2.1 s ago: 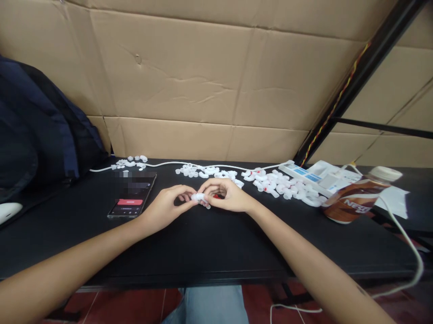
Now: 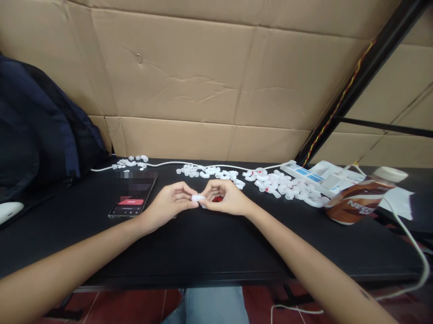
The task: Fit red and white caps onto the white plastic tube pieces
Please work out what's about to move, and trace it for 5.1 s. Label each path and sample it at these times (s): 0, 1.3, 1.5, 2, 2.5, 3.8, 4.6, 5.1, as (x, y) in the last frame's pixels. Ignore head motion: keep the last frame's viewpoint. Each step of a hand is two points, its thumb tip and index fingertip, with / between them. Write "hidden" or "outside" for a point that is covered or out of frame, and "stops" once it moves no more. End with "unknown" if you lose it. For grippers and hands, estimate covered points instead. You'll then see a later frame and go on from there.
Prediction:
white plastic tube piece: (201, 198) (201, 196) (202, 197) (211, 189) hidden hidden hidden hidden
white plastic ring cap: hidden hidden hidden hidden hidden hidden (200, 200) (201, 213)
left hand: (199, 205)/(195, 196) (198, 197)/(198, 195) (199, 199)/(200, 202) (193, 198)/(194, 191) (185, 211)/(179, 191) (194, 200)/(199, 197) (194, 197)/(196, 198) (199, 199)/(202, 199)
right hand: (202, 206)/(204, 200) (203, 205)/(205, 199) (203, 205)/(204, 199) (213, 190)/(215, 188) (268, 171)/(270, 168) (209, 182)/(205, 178) (206, 203)/(204, 204) (218, 180)/(224, 186)

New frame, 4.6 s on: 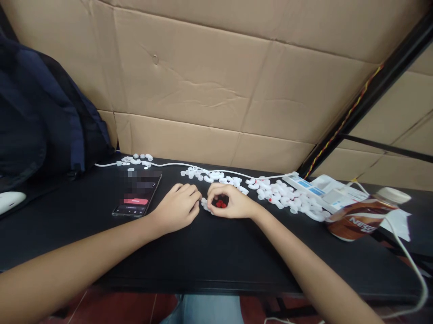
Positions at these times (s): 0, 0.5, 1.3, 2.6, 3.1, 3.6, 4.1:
white plastic ring cap: (205, 204) (206, 218) stops
left hand: (199, 201)/(200, 203) (203, 204)/(206, 204) (206, 214)/(208, 215) (215, 206)/(215, 207) (207, 219)/(209, 220) (204, 216)/(207, 218) (199, 213)/(204, 214)
right hand: (211, 208)/(209, 209) (224, 186)/(230, 193) (226, 187)/(229, 192) (227, 191)/(225, 193) stops

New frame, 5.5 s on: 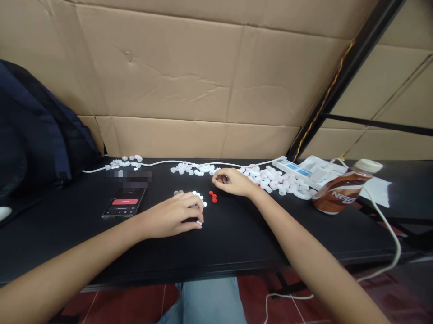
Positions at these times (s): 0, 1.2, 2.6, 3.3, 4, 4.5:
white plastic ring cap: (196, 210) (196, 210) (196, 210) (194, 209) (191, 197) (191, 193)
white plastic tube piece: hidden hidden hidden (227, 173) (204, 180) (196, 193)
small white cap: (199, 223) (196, 210) hidden hidden hidden hidden
left hand: (200, 225)/(203, 224) (183, 198)/(181, 200) (195, 207)/(197, 211) (194, 214)/(200, 209) (192, 202)/(195, 196) (191, 198)/(194, 193)
right hand: (216, 182)/(215, 185) (217, 182)/(216, 185) (217, 182)/(215, 185) (223, 176)/(221, 176) (205, 181)/(204, 181) (195, 197)/(194, 195)

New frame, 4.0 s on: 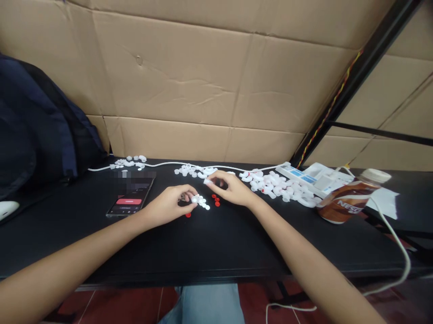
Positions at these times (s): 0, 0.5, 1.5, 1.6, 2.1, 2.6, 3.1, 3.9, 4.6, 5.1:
white plastic ring cap: (195, 200) (194, 195) (196, 194) (196, 195) (196, 196) (194, 193) (200, 192) (195, 195) stops
white plastic tube piece: (208, 183) (200, 195) (201, 195) (202, 197) (202, 200) (200, 195) (204, 196) stops
right hand: (209, 184)/(208, 184) (200, 199)/(198, 198) (202, 195)/(197, 195) (201, 196)/(199, 198) (201, 196)/(200, 199) (201, 196)/(199, 195) (201, 191)/(206, 194) (199, 193)/(199, 193) (199, 196)/(201, 194) (200, 196)/(203, 194)

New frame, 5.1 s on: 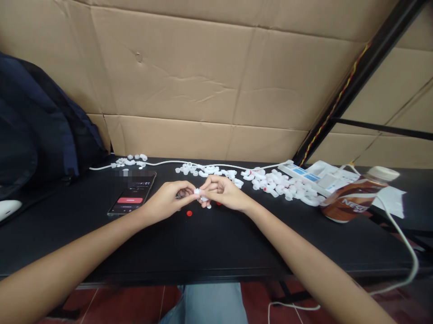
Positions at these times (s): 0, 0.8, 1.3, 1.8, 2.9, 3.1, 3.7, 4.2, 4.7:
white plastic tube piece: (203, 197) (231, 171) (251, 172) hidden hidden hidden hidden hidden hidden
white plastic ring cap: hidden hidden hidden hidden (199, 196) (199, 206) (199, 217) stops
small red cap: hidden hidden hidden hidden hidden hidden (189, 213) (197, 215) (199, 217)
left hand: (198, 196)/(199, 195) (189, 192)/(191, 190) (188, 193)/(189, 194) (188, 194)/(189, 195) (186, 193)/(187, 192) (187, 193)/(187, 192) (190, 215)/(195, 212) (195, 218)/(201, 218) (198, 214)/(202, 215)
right hand: (201, 194)/(204, 193) (229, 173)/(229, 170) (249, 170)/(251, 170) (197, 174)/(197, 172) (203, 202)/(198, 195) (202, 212)/(199, 207) (207, 190)/(212, 194) (209, 187)/(214, 192) (209, 187)/(213, 192)

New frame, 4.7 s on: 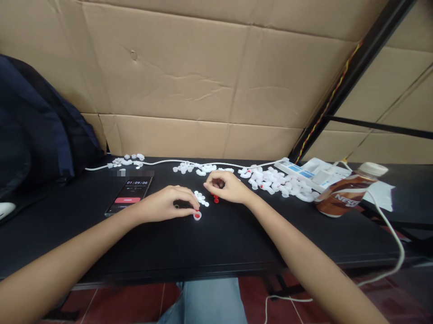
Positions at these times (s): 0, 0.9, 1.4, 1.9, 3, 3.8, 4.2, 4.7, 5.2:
white plastic ring cap: (197, 215) (197, 215) (197, 215) (197, 215) (198, 214) (198, 211) (198, 209) (197, 202) (196, 196)
white plastic tube piece: hidden hidden hidden (227, 174) hidden hidden hidden (209, 185) (202, 195)
left hand: (196, 212)/(200, 213) (191, 203)/(194, 202) (198, 217)/(204, 215) (197, 219)/(203, 217) (197, 219)/(202, 216) (194, 211)/(206, 213) (195, 213)/(204, 214) (199, 207)/(201, 201) (196, 201)/(200, 195)
right hand: (207, 185)/(211, 191) (208, 185)/(212, 190) (208, 184)/(211, 189) (223, 176)/(223, 174) (219, 179)/(219, 177) (218, 180)/(218, 179) (218, 180)/(218, 180) (209, 185)/(211, 187) (199, 200)/(204, 195)

